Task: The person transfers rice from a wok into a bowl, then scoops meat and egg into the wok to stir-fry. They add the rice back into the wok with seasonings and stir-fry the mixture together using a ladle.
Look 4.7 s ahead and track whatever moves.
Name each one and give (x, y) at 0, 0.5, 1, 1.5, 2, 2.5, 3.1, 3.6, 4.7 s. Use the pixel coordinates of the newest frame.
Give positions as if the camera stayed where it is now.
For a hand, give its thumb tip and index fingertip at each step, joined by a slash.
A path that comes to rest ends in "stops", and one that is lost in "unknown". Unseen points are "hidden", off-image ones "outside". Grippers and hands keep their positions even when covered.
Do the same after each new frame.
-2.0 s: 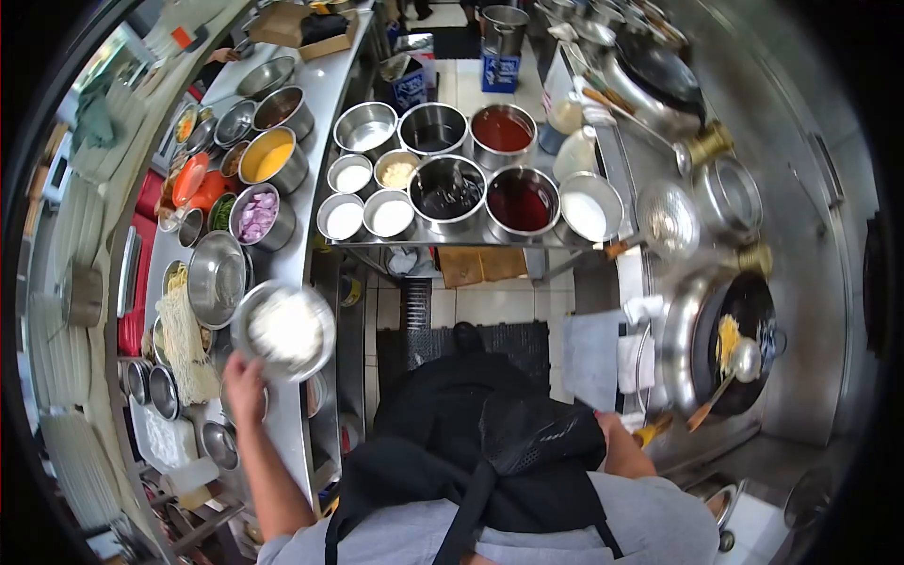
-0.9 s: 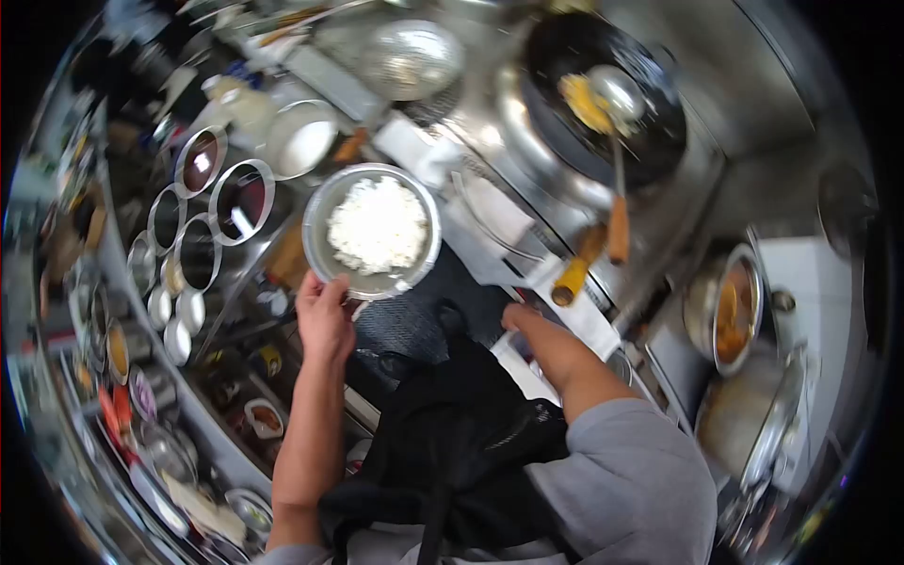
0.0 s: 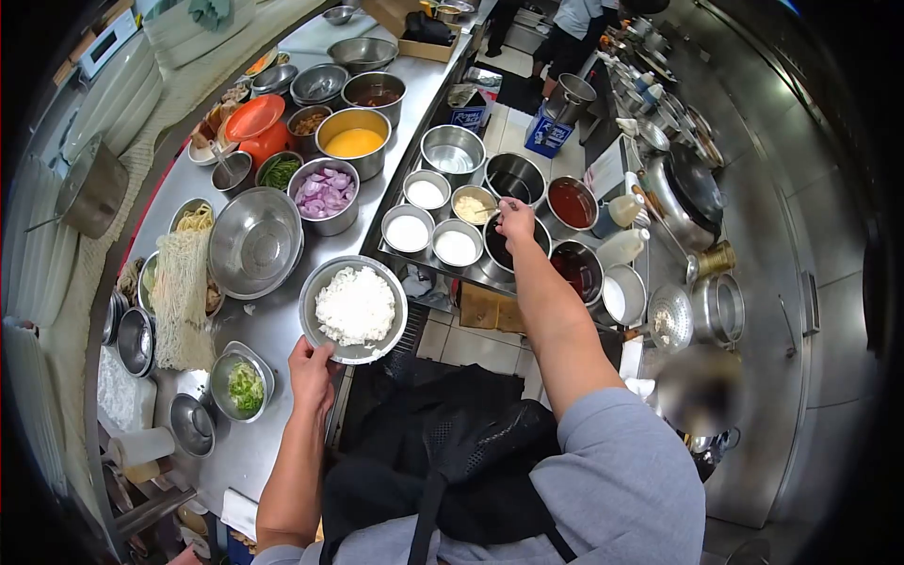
shallow steel rice bowl: (353, 309) (355, 283) (356, 273) (363, 277) (364, 273) (362, 267) (374, 272) (377, 259) (407, 236)
small metal spoon: (489, 209) (507, 184) (449, 201) (436, 208) (438, 212) (439, 200) (453, 173) (451, 173) (502, 190)
left hand: (331, 340)/(329, 327) (333, 311)/(331, 307) (338, 301)/(337, 299) (346, 304)/(344, 303) (346, 299)/(344, 299) (346, 292)/(342, 295) (358, 298)/(355, 299) (359, 283)/(356, 286) (387, 257)/(383, 257)
right hand: (499, 201)/(504, 196) (527, 187)/(519, 185) (471, 182)/(468, 185) (450, 191)/(448, 195) (456, 195)/(452, 199) (465, 180)/(460, 184) (468, 158)/(466, 163) (475, 161)/(471, 163) (514, 178)/(512, 183)

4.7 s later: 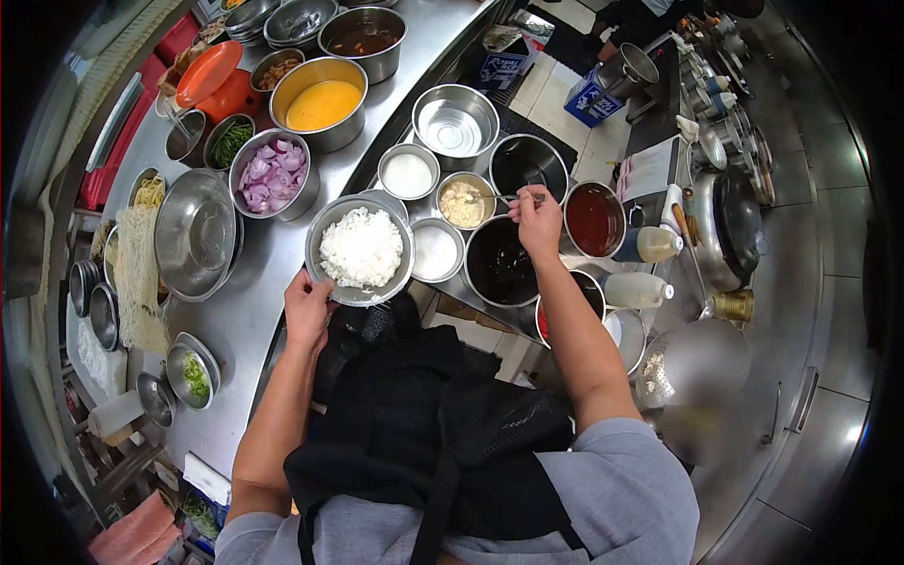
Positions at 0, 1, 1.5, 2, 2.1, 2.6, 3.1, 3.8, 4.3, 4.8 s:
shallow steel rice bowl: (360, 250) (344, 244) (381, 343) (542, 488) (574, 506) (660, 505) (681, 482) (682, 435) (678, 410) (691, 437)
long steel ladle with wooden handle: hidden hidden hidden (626, 538) (626, 534) (610, 551) (634, 537) (652, 524) stops
small metal spoon: (503, 198) (462, 234) hidden hidden hidden hidden hidden hidden hidden hidden
left hand: (331, 276)/(326, 277) (319, 269)/(314, 270) (342, 335)/(346, 319) (494, 434)/(504, 429) (536, 452)/(543, 449) (632, 466)/(638, 463) (655, 441)/(658, 439) (657, 404)/(659, 400) (659, 385)/(653, 382) (635, 515)/(644, 515)
right hand: (523, 186)/(519, 190) (482, 211)/(483, 213) (584, 373)/(607, 348) (609, 552)/(611, 554) (611, 544)/(605, 543) outside (598, 549)/(619, 547) (612, 549)/(631, 542) (609, 549)/(629, 545) (603, 557)/(628, 545)

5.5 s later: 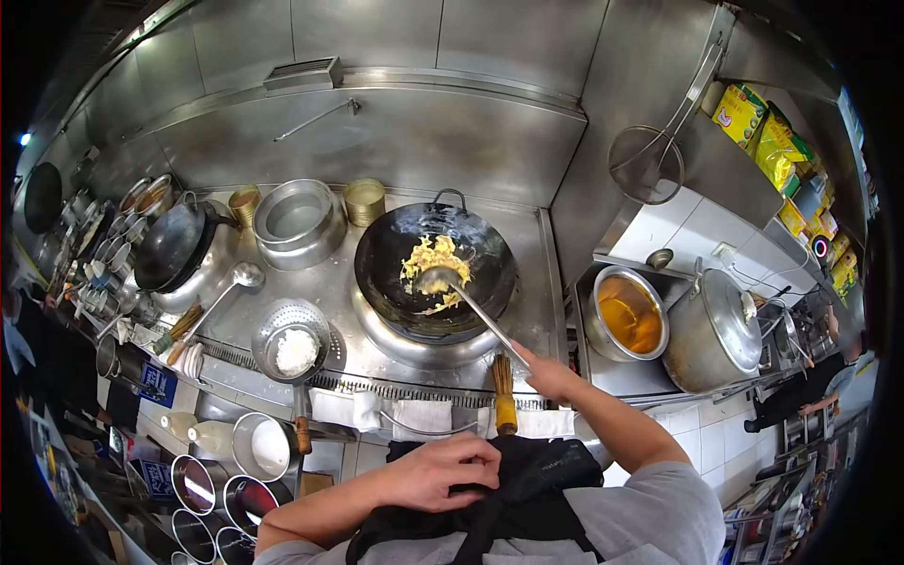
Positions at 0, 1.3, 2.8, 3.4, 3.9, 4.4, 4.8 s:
long steel ladle with wooden handle: (483, 316) (468, 323) (487, 325) (493, 320) (478, 292) (479, 295) (481, 312)
left hand: (477, 489)/(495, 480) (350, 517)/(354, 504) (453, 358)/(438, 360) (418, 369)/(414, 357) (406, 443)/(401, 441) (399, 459)/(384, 455) (431, 369)/(430, 355)
right hand: (535, 370)/(518, 333) (522, 392)/(515, 351) (550, 392)/(533, 358) (548, 387)/(535, 349) (511, 328)/(506, 307) (508, 325)/(502, 305) (512, 351)/(505, 328)

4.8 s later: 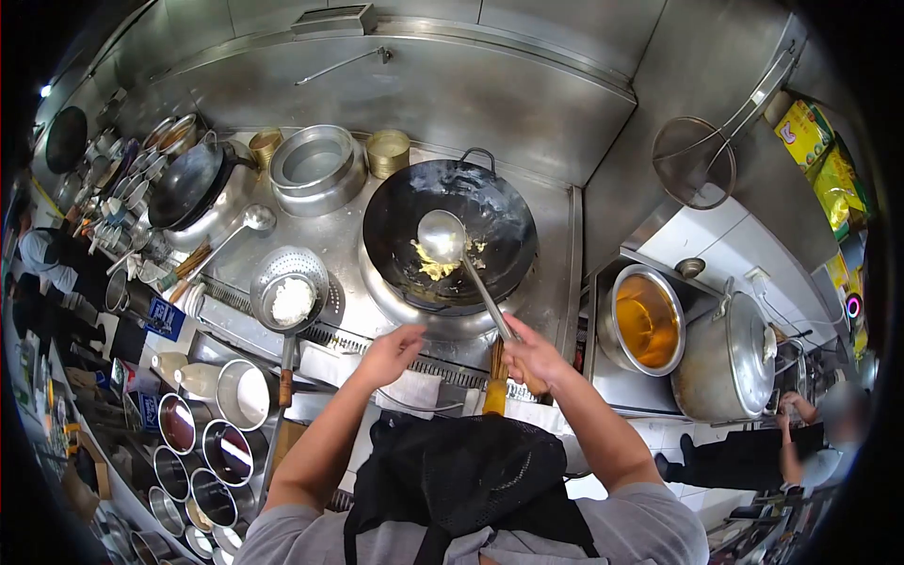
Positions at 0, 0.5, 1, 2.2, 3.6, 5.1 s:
shallow steel rice bowl: (288, 301) (288, 301) (288, 301) (287, 300) (429, 188) (283, 545)
long steel ladle with wooden handle: (482, 292) (486, 314) (501, 300) (469, 336) (531, 304) (475, 299)
left hand: (417, 345)/(419, 329) (436, 313)/(430, 310) (437, 321)/(430, 313) (271, 320)/(258, 317) (406, 202)/(408, 194) (304, 542)/(301, 545)
right hand: (508, 342)/(506, 313) (499, 424)/(511, 378) (509, 421)/(526, 374) (474, 432)/(490, 393) (556, 404)/(563, 363) (496, 349)/(484, 321)

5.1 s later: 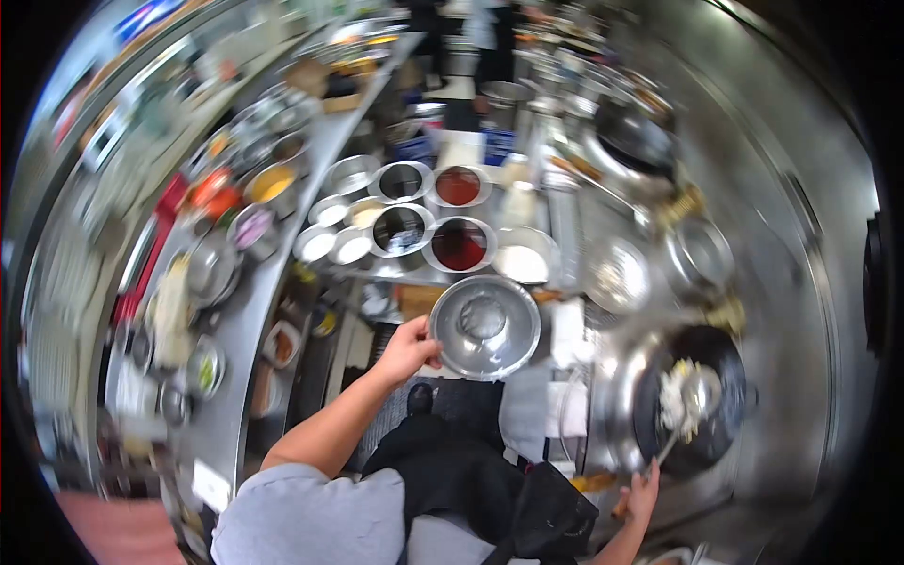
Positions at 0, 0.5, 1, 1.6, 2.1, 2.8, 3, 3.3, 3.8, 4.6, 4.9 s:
shallow steel rice bowl: (484, 328) hidden hidden (171, 413) hidden hidden hidden hidden hidden hidden hidden
long steel ladle with wooden handle: (672, 441) hidden hidden (669, 420) (672, 417) (709, 433) (699, 443) (696, 454) (721, 432) (774, 382) (762, 389)
large translucent squeeze bottle: (520, 205) (520, 205) (520, 205) (520, 205) (521, 206) (677, 234) (710, 328) (718, 359) (643, 238) (531, 209) (531, 209)

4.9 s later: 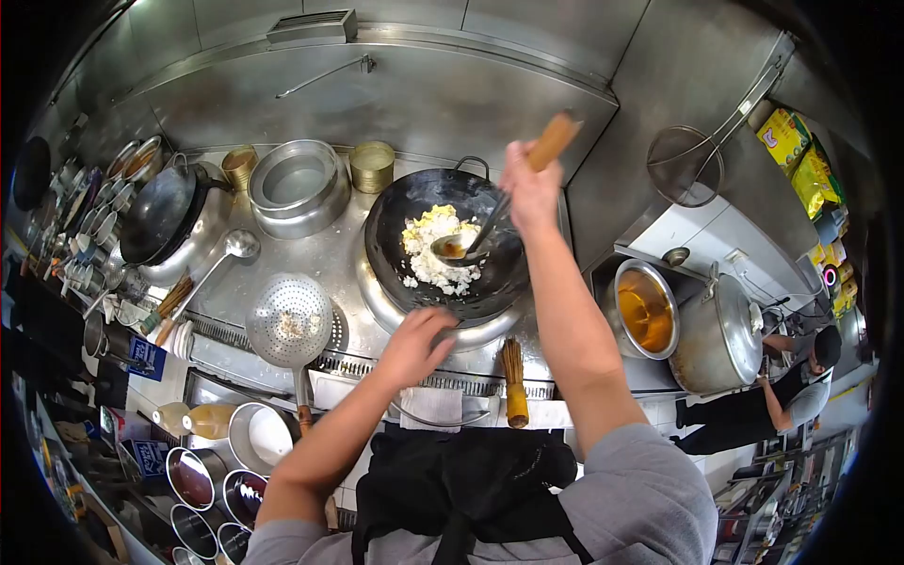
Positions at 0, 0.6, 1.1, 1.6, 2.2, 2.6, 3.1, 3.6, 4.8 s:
long steel ladle with wooden handle: (493, 219) (482, 249) (472, 241) (485, 207) (477, 199) (466, 218) (515, 218) (524, 207) (544, 220)
black two-handled wok: (448, 246) (442, 261) (438, 262) (447, 269) (447, 248) (448, 245) (451, 245) (450, 244) (442, 289)
left hand: (445, 337)/(445, 322) (477, 343)/(461, 345) (461, 350)/(445, 355) (456, 363)/(439, 367) (463, 320)/(449, 325) (460, 323)/(447, 326) (462, 321)/(447, 323) (462, 321)/(447, 321) (467, 357)/(451, 356)
right hand: (504, 144)/(511, 158) (508, 134)/(518, 152) (490, 141)/(494, 158) (495, 112)/(498, 128) (461, 146)/(472, 162) (467, 165)/(478, 181) (545, 153)/(547, 163) (547, 143)/(549, 156) (606, 123)/(604, 144)

